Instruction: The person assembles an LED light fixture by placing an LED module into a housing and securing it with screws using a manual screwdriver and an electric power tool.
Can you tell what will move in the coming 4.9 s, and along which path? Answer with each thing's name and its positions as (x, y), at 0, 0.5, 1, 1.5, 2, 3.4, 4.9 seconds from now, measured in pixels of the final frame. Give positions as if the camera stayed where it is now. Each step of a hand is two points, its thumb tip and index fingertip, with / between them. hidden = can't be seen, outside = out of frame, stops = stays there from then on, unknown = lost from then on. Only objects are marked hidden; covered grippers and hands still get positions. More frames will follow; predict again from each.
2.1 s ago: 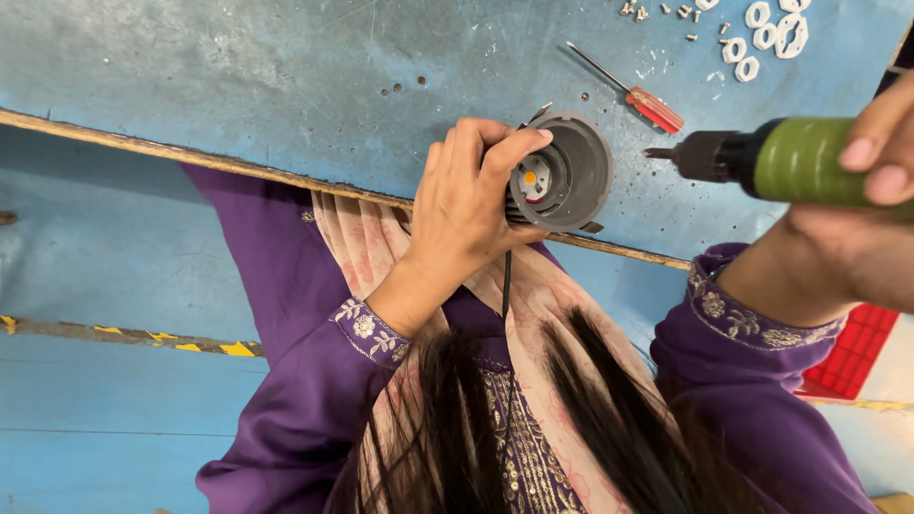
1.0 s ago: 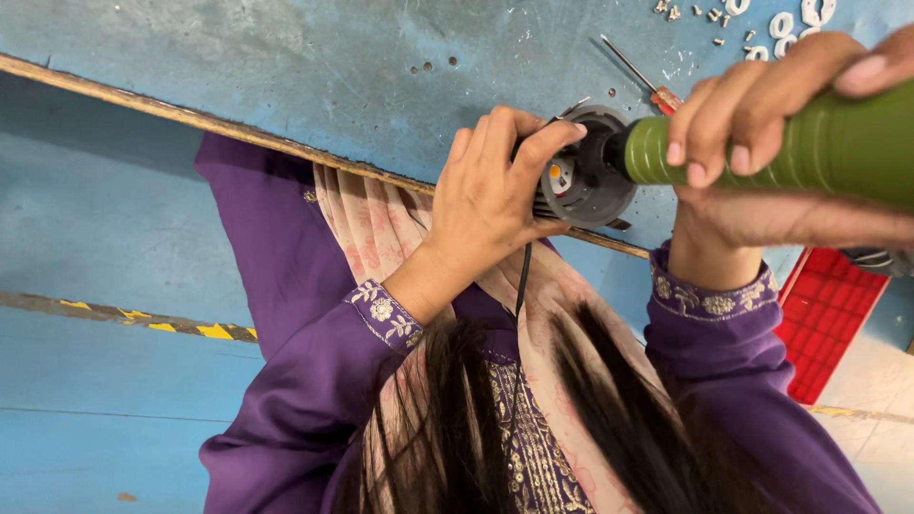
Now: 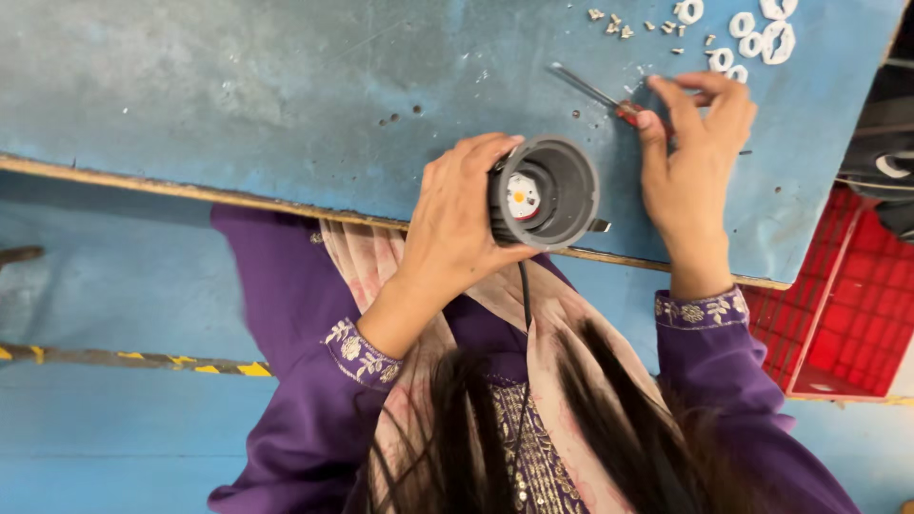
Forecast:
red-handled manual screwdriver: (621, 109) (694, 200) (607, 212) (583, 217) (571, 206) (605, 164) (566, 126)
left hand: (553, 238)/(512, 136) (543, 238)/(501, 142) (542, 231)/(495, 142) (541, 233)/(496, 142) (533, 233)/(499, 142) (535, 239)/(506, 139) (535, 249)/(503, 138)
right hand: (642, 119)/(656, 88) (683, 206)/(722, 190) (598, 228)/(636, 202) (571, 233)/(606, 211) (566, 204)/(595, 191) (591, 159)/(615, 144) (681, 219)/(720, 193)

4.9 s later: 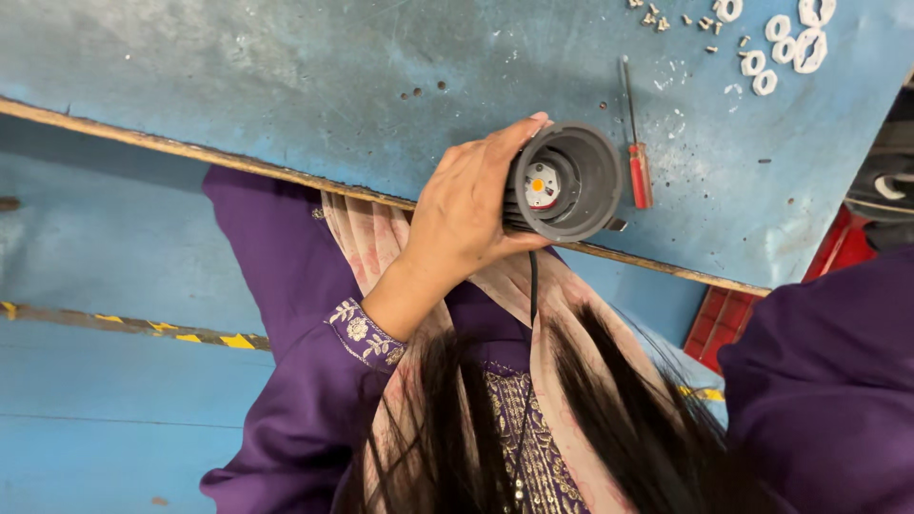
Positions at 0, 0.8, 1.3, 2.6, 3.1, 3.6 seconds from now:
gray cylindrical LED light housing: (564, 181) (545, 179) (541, 174) (515, 175) (522, 177) (522, 172)
green electric screwdriver: hidden (762, 160) (713, 138) (675, 118) (663, 134) (652, 118)
left hand: (552, 239)/(535, 118) (481, 217)/(506, 185) (491, 205)/(499, 191) (490, 229)/(494, 207) (496, 224)/(498, 213) (498, 213)/(496, 213)
right hand: (718, 219)/(768, 195) (788, 199)/(849, 205) (913, 246)/(776, 133) (688, 178)/(756, 118) (690, 204)/(736, 159) (702, 148)/(722, 150)

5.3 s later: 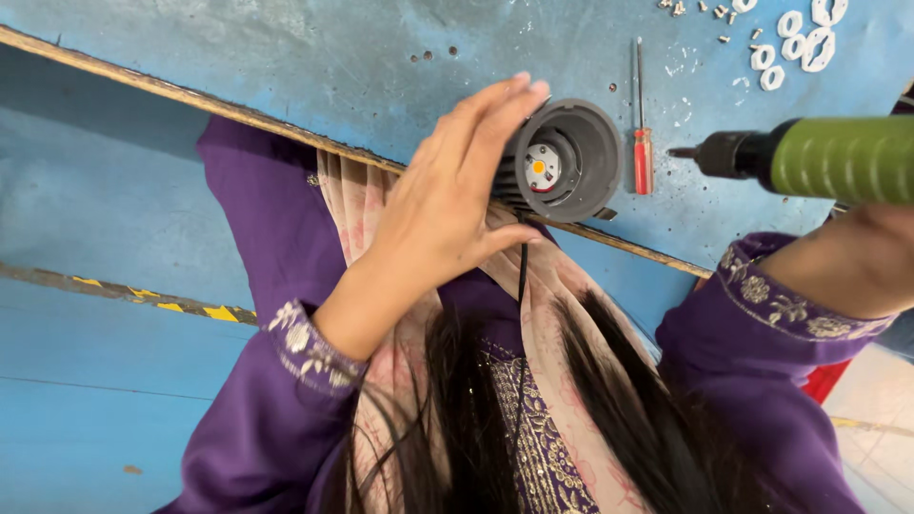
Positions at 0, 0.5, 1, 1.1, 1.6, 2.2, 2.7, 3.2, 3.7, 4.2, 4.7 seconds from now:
gray cylindrical LED light housing: (561, 161) (573, 168) (571, 175) (570, 174) (567, 172) (566, 171) (566, 166) (573, 178) (570, 184) stops
green electric screwdriver: hidden (859, 185) (772, 204) (758, 206) (767, 192) (756, 142) (758, 129) (771, 226) (766, 230) (772, 229) outside
left hand: (541, 242)/(538, 97) (562, 226)/(559, 104) (549, 228)/(552, 113) (548, 228)/(551, 112) (551, 225)/(552, 108) (561, 223)/(549, 106) (557, 222)/(552, 101) (536, 228)/(564, 109) (532, 231)/(568, 116) (530, 230)/(561, 118) (529, 236)/(561, 123)

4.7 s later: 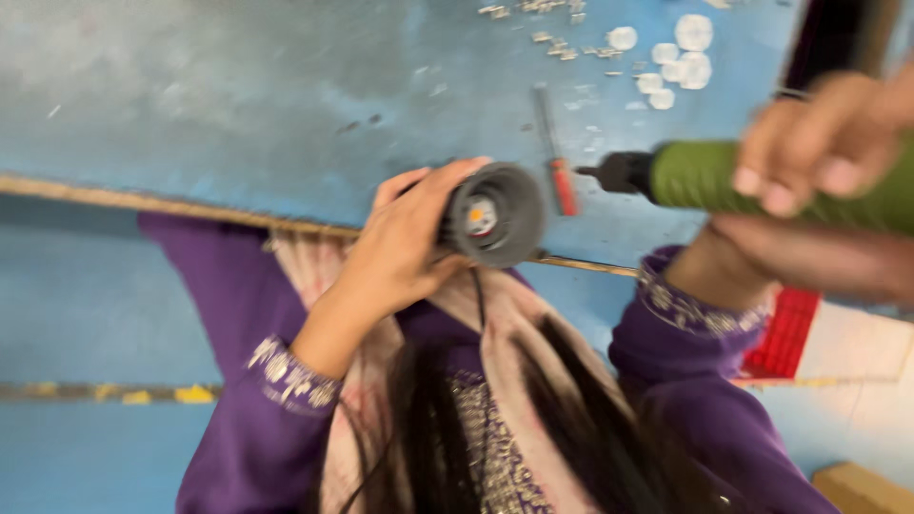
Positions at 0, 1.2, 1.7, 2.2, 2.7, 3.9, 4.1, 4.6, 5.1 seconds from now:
gray cylindrical LED light housing: (493, 214) (500, 218) (503, 205) (511, 217) (509, 217) (499, 215) (506, 209) (509, 248) (606, 194)
green electric screwdriver: (771, 180) hidden (775, 146) stops
red-handled manual screwdriver: (556, 160) (567, 167) (667, 204) (568, 178) (559, 183) (547, 195) (555, 200) (583, 251) (707, 209)
left hand: (472, 264)/(478, 162) (491, 267)/(480, 160) (470, 255)/(473, 193) (471, 230)/(464, 213) (463, 230)/(461, 212) (450, 242)/(452, 147) (332, 111)/(401, 94) (423, 169)/(400, 94) (602, 253)/(610, 104)
right hand: (912, 228)/(833, 157) (571, 192)/(589, 172) (710, 269)/(720, 242) (611, 251)/(622, 214) (613, 260)/(615, 217) (614, 254)/(613, 215) (621, 243)/(625, 205) (605, 279)/(609, 241) (726, 222)/(718, 195)

